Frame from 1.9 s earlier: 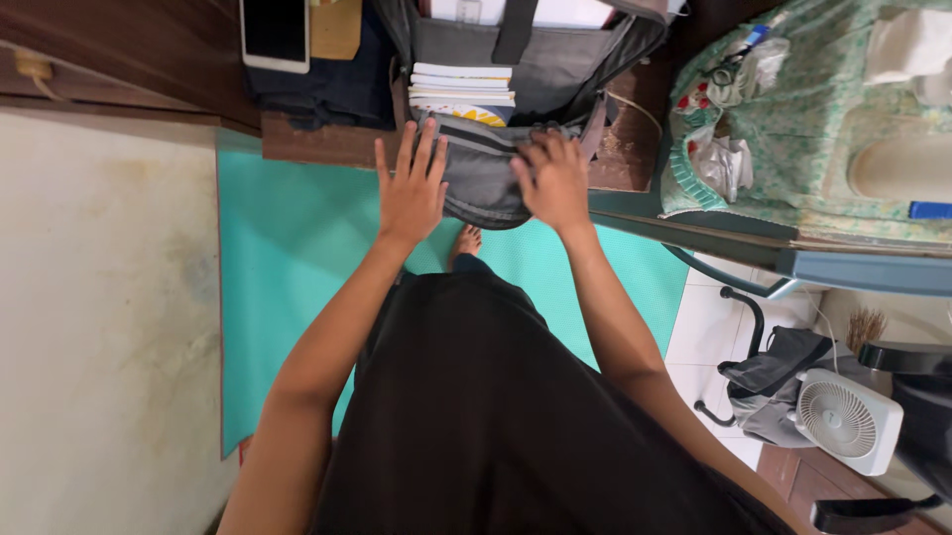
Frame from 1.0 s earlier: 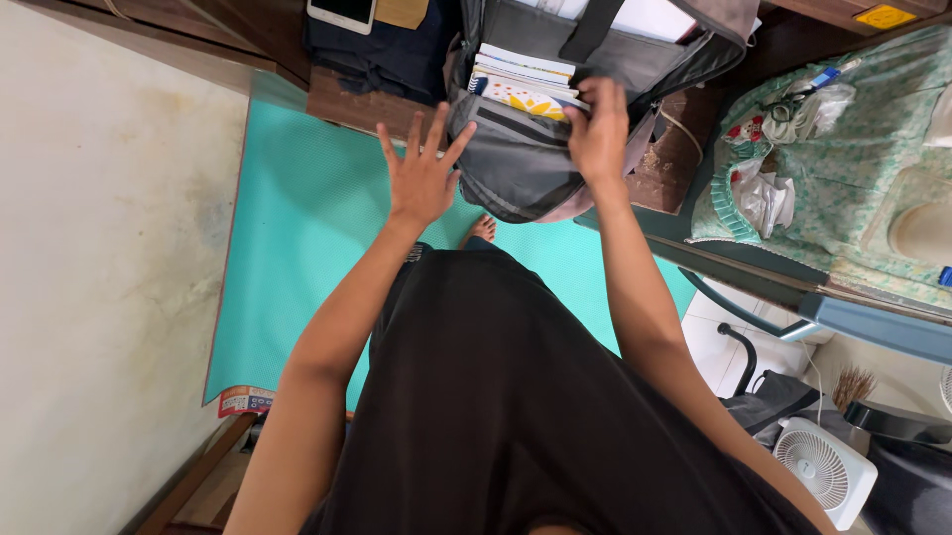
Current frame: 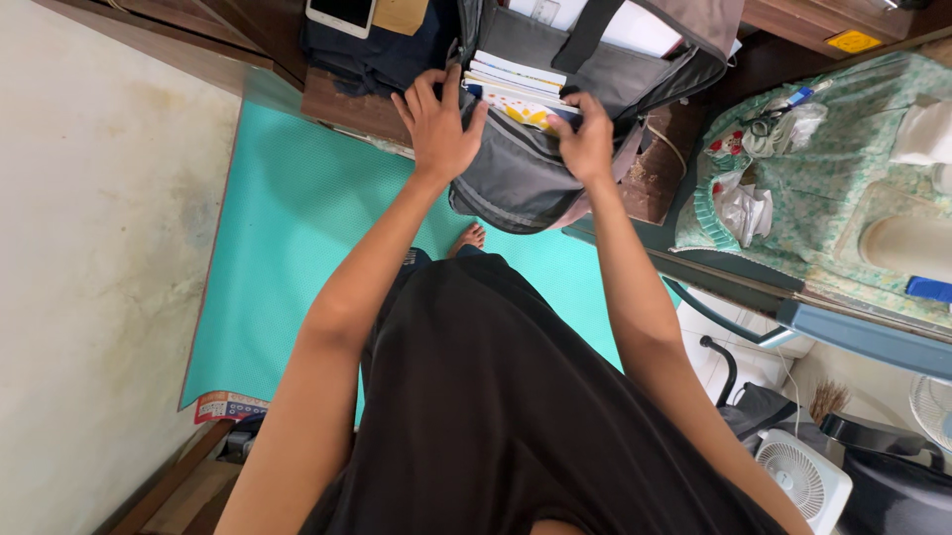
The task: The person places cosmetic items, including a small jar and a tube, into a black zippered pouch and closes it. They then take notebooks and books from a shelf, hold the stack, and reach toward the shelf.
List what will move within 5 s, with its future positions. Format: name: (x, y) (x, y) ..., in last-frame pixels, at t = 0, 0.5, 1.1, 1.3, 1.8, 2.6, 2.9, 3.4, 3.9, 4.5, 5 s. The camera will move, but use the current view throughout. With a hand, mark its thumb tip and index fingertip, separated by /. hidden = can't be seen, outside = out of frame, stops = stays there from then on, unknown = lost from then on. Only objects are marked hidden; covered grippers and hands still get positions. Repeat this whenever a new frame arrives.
white book with sunflower cover: (524, 113) (530, 111) (594, 62) (504, 88) (375, 135) (100, 175) (89, 197) (115, 206) (145, 241) (147, 302) (116, 351)
brown wooden cabinet door: (190, 56) (190, 56) (190, 56) (190, 56) (190, 56) (190, 56) (190, 56) (195, 63) (201, 63) (111, 64) (93, 98)
left hand: (490, 98)/(459, 52) (487, 110)/(454, 56) (498, 106)/(501, 80) (446, 150)/(437, 130) (358, 211)/(342, 184) (105, 274)/(66, 242) (102, 272)/(75, 252) (126, 278)/(101, 259) (151, 311)/(127, 291) (152, 371)/(130, 354) (127, 414)/(108, 400)
right hand: (539, 103)/(561, 84) (559, 101)/(583, 97) (733, 20)/outside (563, 123)/(536, 99) (412, 167)/(407, 139) (207, 254)/(209, 211) (224, 178)/(238, 150) (236, 121)/(227, 35) (230, 84)/(247, 65) (41, 199)/(83, 203) outside

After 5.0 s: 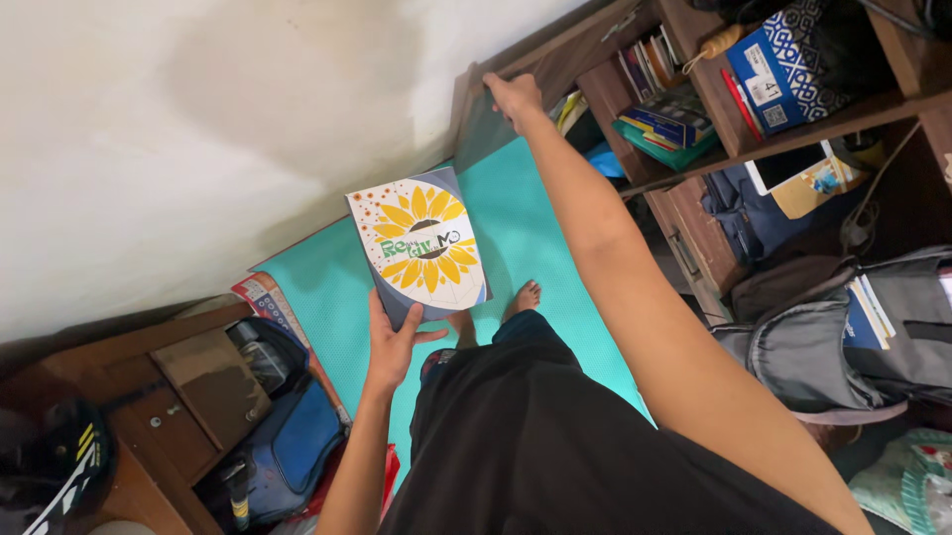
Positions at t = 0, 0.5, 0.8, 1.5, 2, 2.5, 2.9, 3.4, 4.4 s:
white book with sunflower cover: (419, 244) (477, 242) (537, 247) (618, 317) (583, 316) (556, 240) (570, 239) (573, 244) (541, 249)
brown wooden cabinet door: (535, 77) (512, 107) stops
left hand: (420, 305)/(401, 278) (458, 297)/(442, 267) (508, 296)/(498, 261) (574, 359)/(565, 324) (529, 343)/(530, 315) (501, 272)/(504, 246) (511, 254)/(519, 230) (508, 249)/(526, 222) (488, 296)/(506, 223)
right hand: (475, 65)/(490, 100) (536, 186)/(528, 201) (605, 276)/(561, 272) (628, 373)/(640, 349) (597, 369)/(600, 343) (575, 300)/(571, 279) (573, 305)/(581, 293) (585, 317)/(585, 302) (607, 314)/(588, 295)

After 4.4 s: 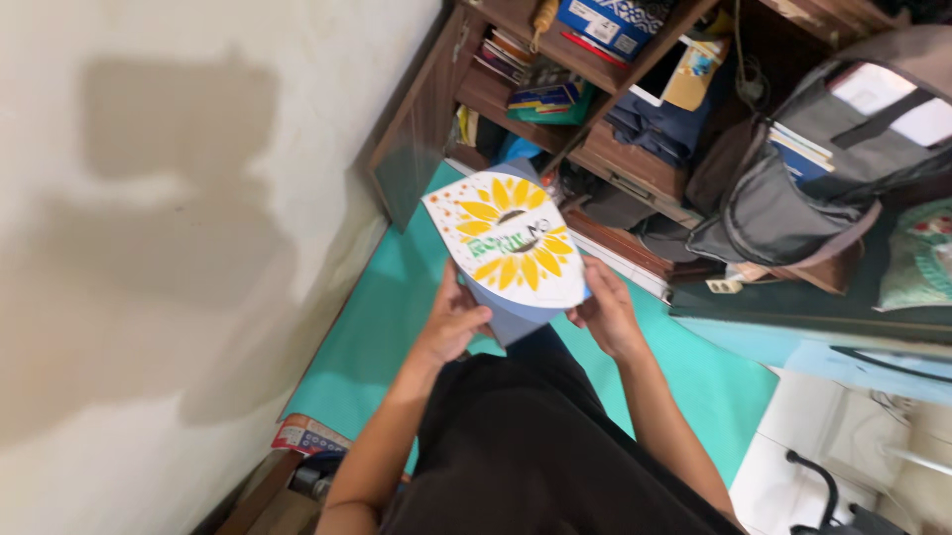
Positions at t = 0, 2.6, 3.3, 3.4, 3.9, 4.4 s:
left hand: (490, 311)/(468, 243) (494, 183)/(479, 153) (591, 322)/(591, 273) (619, 304)/(628, 261) (757, 182)/(763, 165) (752, 172)/(758, 118)
right hand: (593, 267)/(569, 260) (507, 94)/(512, 80) (657, 290)/(669, 276) (721, 261)/(731, 253) (798, 169)/(833, 151) (809, 180)/(830, 173)

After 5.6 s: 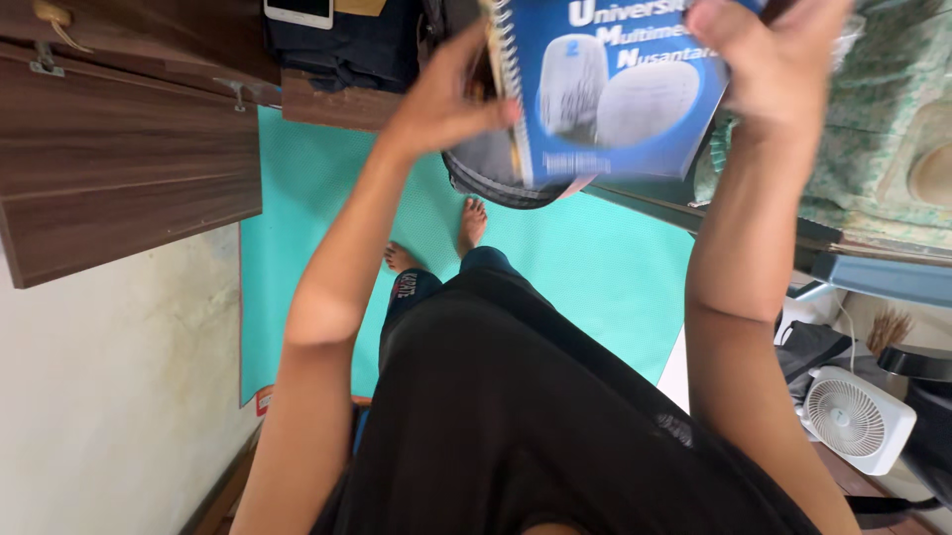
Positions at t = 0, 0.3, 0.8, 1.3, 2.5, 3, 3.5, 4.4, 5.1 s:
stack of books with blue spiral notebook cover: (610, 82) (511, 182) (446, 248) (306, 297) (263, 366) (277, 372) (263, 369) (267, 377) (265, 362)
left hand: (518, 119)/(509, 25) (451, 188)/(453, 182) (385, 265)/(391, 242) (235, 345)/(270, 308) (209, 464)/(233, 403) (202, 472)/(262, 397) (204, 460)/(260, 392) (204, 454)/(231, 388) (237, 437)/(236, 379)
right hand: (694, 22)/outside (556, 126)/(522, 132) (464, 244)/(461, 213) (308, 287)/(299, 262) (287, 360)/(277, 335) (304, 373)/(291, 348) (287, 387)/(275, 354) (288, 393)/(280, 363) (282, 386)/(274, 353)

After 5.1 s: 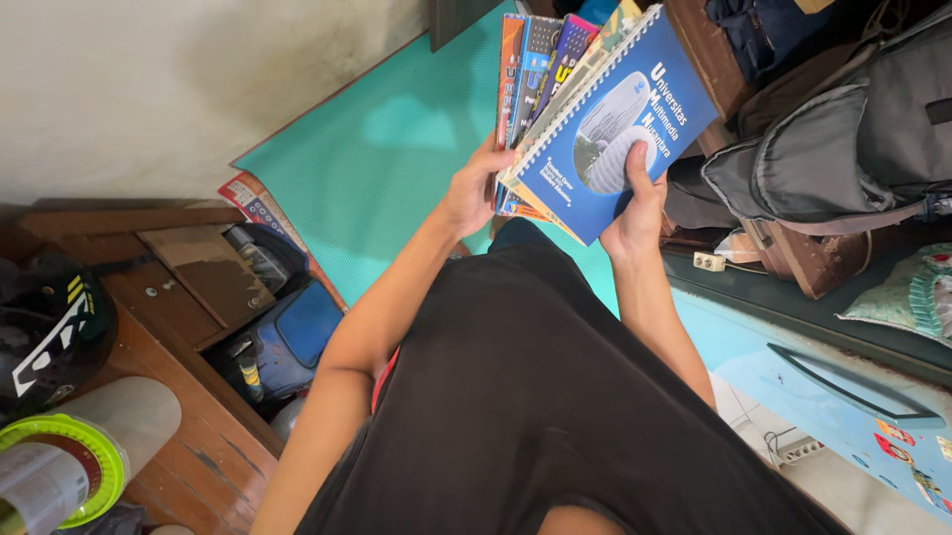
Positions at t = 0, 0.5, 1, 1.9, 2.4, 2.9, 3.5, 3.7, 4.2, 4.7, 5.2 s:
stack of books with blue spiral notebook cover: (601, 123) (604, 129) (606, 130) (609, 123) (596, 132) (586, 127) (577, 121) (597, 108) (638, 48) outside outside
left hand: (507, 151)/(529, 114) (513, 173)/(522, 113) (498, 130)/(525, 108) (510, 149)/(522, 118) (459, 141)/(521, 129) (511, 152)/(504, 116) (518, 146)/(515, 101) (540, 130)/(536, 88) (608, 87)/(574, 17) (603, 5)/outside outside
right hand: (640, 145)/(630, 122) (648, 147)/(644, 127) (648, 155)/(654, 130) (650, 147)/(653, 124) (643, 154)/(657, 129) (623, 151)/(666, 123) (627, 143)/(597, 122) (641, 135)/(622, 112) (677, 81)/(657, 63) (755, 21)/outside (730, 4)/outside

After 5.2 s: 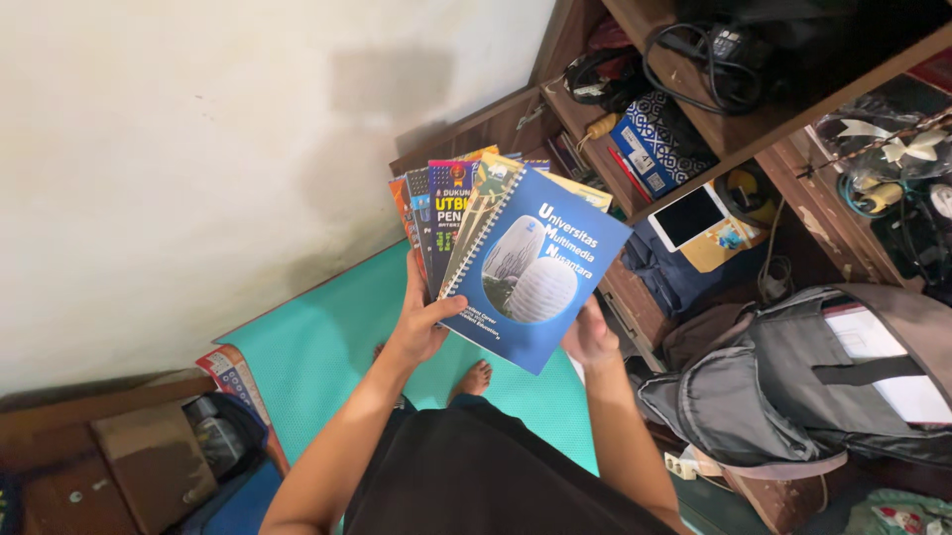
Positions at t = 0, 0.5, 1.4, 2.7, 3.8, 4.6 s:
stack of books with blue spiral notebook cover: (515, 262) (475, 262) (480, 344) (456, 325) (481, 313) (485, 287)
left hand: (461, 302)/(440, 238) (418, 307)/(397, 237) (414, 352)/(435, 291) (442, 312)/(439, 259) (455, 304)/(452, 272) (470, 285)/(456, 270)
right hand: (601, 325)/(551, 265) (487, 313)/(496, 291) (540, 404)/(532, 349) (473, 332)/(475, 326) (506, 312)/(497, 312) (493, 299)/(483, 324)

